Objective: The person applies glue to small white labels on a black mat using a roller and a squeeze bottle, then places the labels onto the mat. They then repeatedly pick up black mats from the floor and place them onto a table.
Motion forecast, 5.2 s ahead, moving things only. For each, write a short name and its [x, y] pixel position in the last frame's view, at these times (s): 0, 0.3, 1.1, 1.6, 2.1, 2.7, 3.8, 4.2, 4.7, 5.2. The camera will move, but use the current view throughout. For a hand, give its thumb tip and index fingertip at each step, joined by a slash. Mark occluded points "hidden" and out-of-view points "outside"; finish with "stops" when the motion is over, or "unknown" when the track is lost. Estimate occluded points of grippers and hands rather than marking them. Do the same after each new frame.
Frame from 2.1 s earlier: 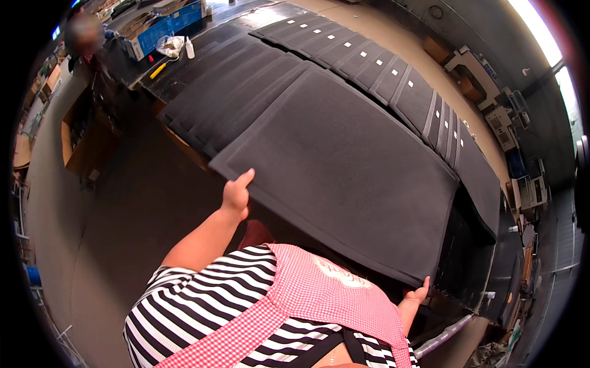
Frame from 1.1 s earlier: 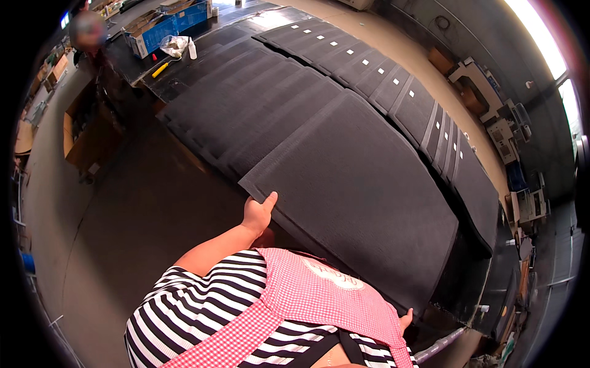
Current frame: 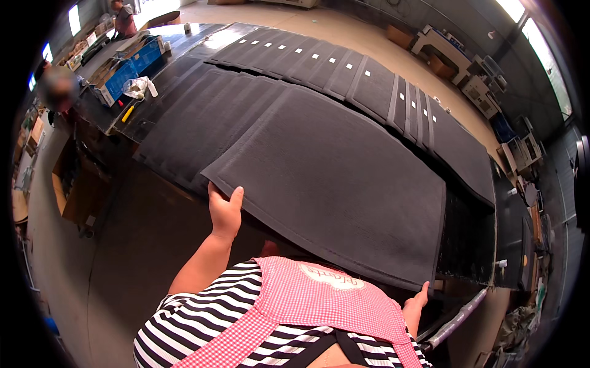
black mat: [336, 179] [343, 181] [350, 194] [356, 194] [352, 190] [354, 186] [372, 188] stops
left hand: [236, 185]/[220, 174] [236, 199]/[236, 192] [271, 217]/[267, 213] [262, 218]/[250, 219] [216, 196]/[209, 201] [213, 190]/[217, 200] [217, 197]/[225, 211] [256, 221]/[259, 229] [258, 203]/[258, 213] [367, 310]/[367, 308]
right hand: [427, 280]/[418, 285] [472, 276]/[465, 273] [444, 288]/[438, 288] [434, 289]/[423, 290] [423, 281]/[410, 278] [428, 282]/[416, 282] [416, 288]/[408, 288] [363, 331]/[359, 331] [367, 344]/[364, 346] outside

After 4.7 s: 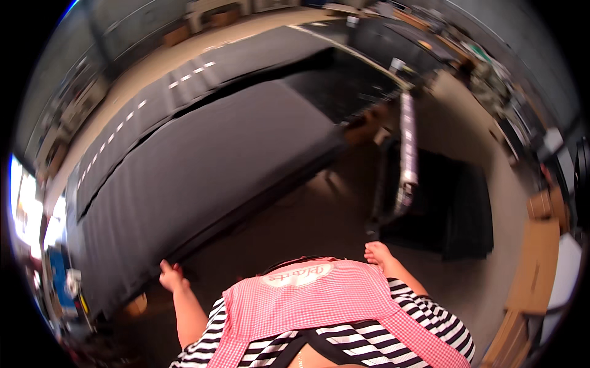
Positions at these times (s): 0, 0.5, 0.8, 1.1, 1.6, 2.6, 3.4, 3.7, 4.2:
stack of black mesh mats: [419, 202] [419, 202] [419, 202] [419, 202] [420, 208] [434, 189] [483, 190] [508, 225] [530, 183]
left hand: [161, 259]/[171, 263] [319, 228]/[319, 226] [424, 229]/[425, 226] [416, 168]/[421, 157] [411, 163]/[412, 157] [412, 165]/[414, 158] [430, 178]/[437, 148] [455, 224]/[465, 212] [473, 210]/[483, 187]
right hand: [367, 245]/[367, 247] [406, 265]/[405, 268] [406, 288]/[405, 290] [405, 279]/[400, 282] [400, 244]/[395, 248] [423, 228]/[418, 231] [527, 196]/[520, 193] [532, 220]/[526, 215] [555, 139]/[545, 141]

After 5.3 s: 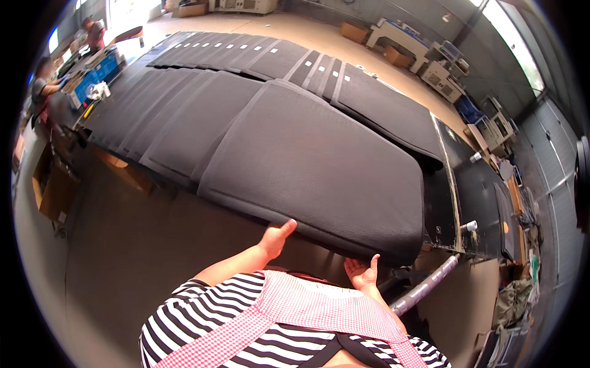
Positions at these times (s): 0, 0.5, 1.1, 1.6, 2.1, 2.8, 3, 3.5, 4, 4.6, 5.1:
stack of black mesh mats: [318, 170] [321, 170] [257, 139] [254, 144] [275, 152] [270, 149] [264, 149] [273, 155] [265, 152] [273, 146] [283, 153]
left hand: [289, 219]/[290, 220] [230, 160]/[236, 158] [177, 141]/[179, 139] [185, 170]/[187, 169] [197, 178]/[192, 173] [186, 174]/[185, 170] [187, 181]/[188, 178] [192, 185]/[186, 182] [199, 185]/[178, 178] [188, 153]/[192, 152] [180, 181]/[187, 187]
right hand: [379, 255]/[355, 255] [399, 251]/[385, 248] [375, 233]/[367, 227] [392, 215]/[384, 214] [378, 233]/[364, 234] [372, 240]/[355, 242] [369, 238]/[353, 239] [374, 239]/[355, 244] [380, 235]/[363, 241] [346, 241]/[314, 235] [399, 226]/[394, 224]

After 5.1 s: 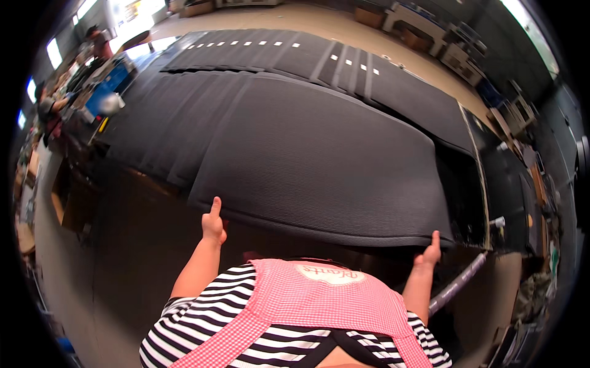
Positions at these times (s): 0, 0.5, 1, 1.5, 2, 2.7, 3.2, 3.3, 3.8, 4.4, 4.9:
stack of black mesh mats: [323, 161] [331, 163] [326, 163] [328, 168] [328, 165] [340, 169] [348, 173] [342, 173] [342, 176] [346, 178] [361, 175]
left hand: [214, 197]/[222, 202] [238, 195]/[232, 192] [229, 201]/[228, 195] [241, 205]/[218, 205] [225, 195]/[229, 200] [254, 202]/[259, 211] [261, 210]/[261, 212] [259, 211]/[261, 217] [259, 213]/[260, 218] [258, 217]/[262, 236] [294, 217]/[285, 214]
right hand: [437, 229]/[432, 226] [428, 250]/[419, 245] [429, 250]/[420, 245] [419, 247]/[413, 249] [432, 250]/[420, 253] [446, 254]/[438, 252] [443, 258]/[435, 257] [443, 255]/[439, 256] [449, 258]/[442, 261] [478, 242]/[478, 245] [462, 250]/[456, 254]

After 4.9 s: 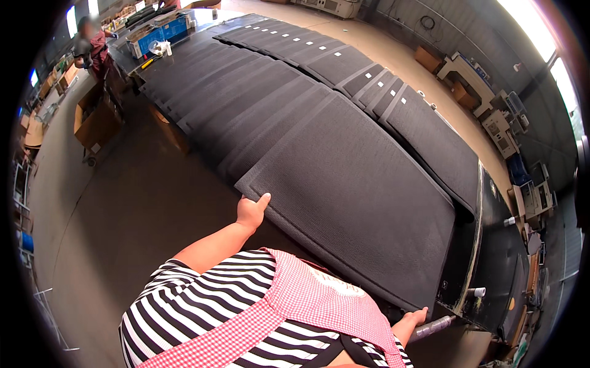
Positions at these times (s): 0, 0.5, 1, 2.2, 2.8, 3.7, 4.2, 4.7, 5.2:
stack of black mesh mats: [355, 195] [354, 194] [353, 191] [398, 231] stops
left hand: [267, 197]/[262, 193] [262, 197]/[258, 198] [252, 188]/[247, 191] [260, 193]/[264, 202] [298, 278]/[298, 273] [363, 344]/[389, 337] [360, 343]/[384, 334] [358, 348]/[384, 339] [371, 358]/[408, 330]
right hand: [428, 305]/[420, 308] [418, 310]/[412, 311] [401, 298]/[390, 287] [389, 296]/[382, 296] [315, 338]/[317, 334] [284, 356]/[279, 354] outside outside unknown

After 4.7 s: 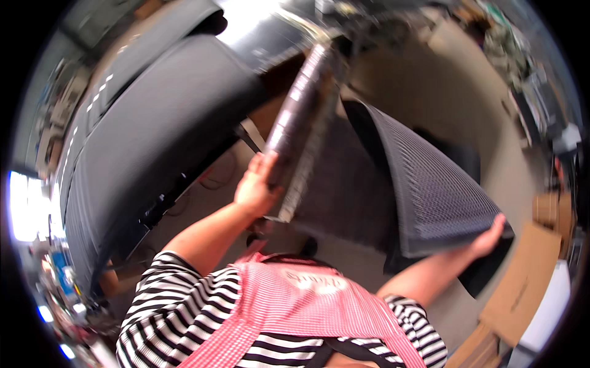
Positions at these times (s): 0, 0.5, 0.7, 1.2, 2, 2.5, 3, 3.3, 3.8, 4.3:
black mesh mats: [429, 193] [365, 6] [165, 45] [135, 127] [139, 135] [134, 138] [135, 149] [133, 148] [130, 151] [125, 148]
left hand: [277, 191]/[273, 156] [228, 201]/[199, 141] [170, 203]/[160, 161] [148, 185]/[160, 183] [135, 212]/[148, 210] [133, 212]/[143, 215] [129, 220]/[137, 224] [125, 220]/[133, 223] [123, 219]/[131, 219] [121, 218]/[131, 227]

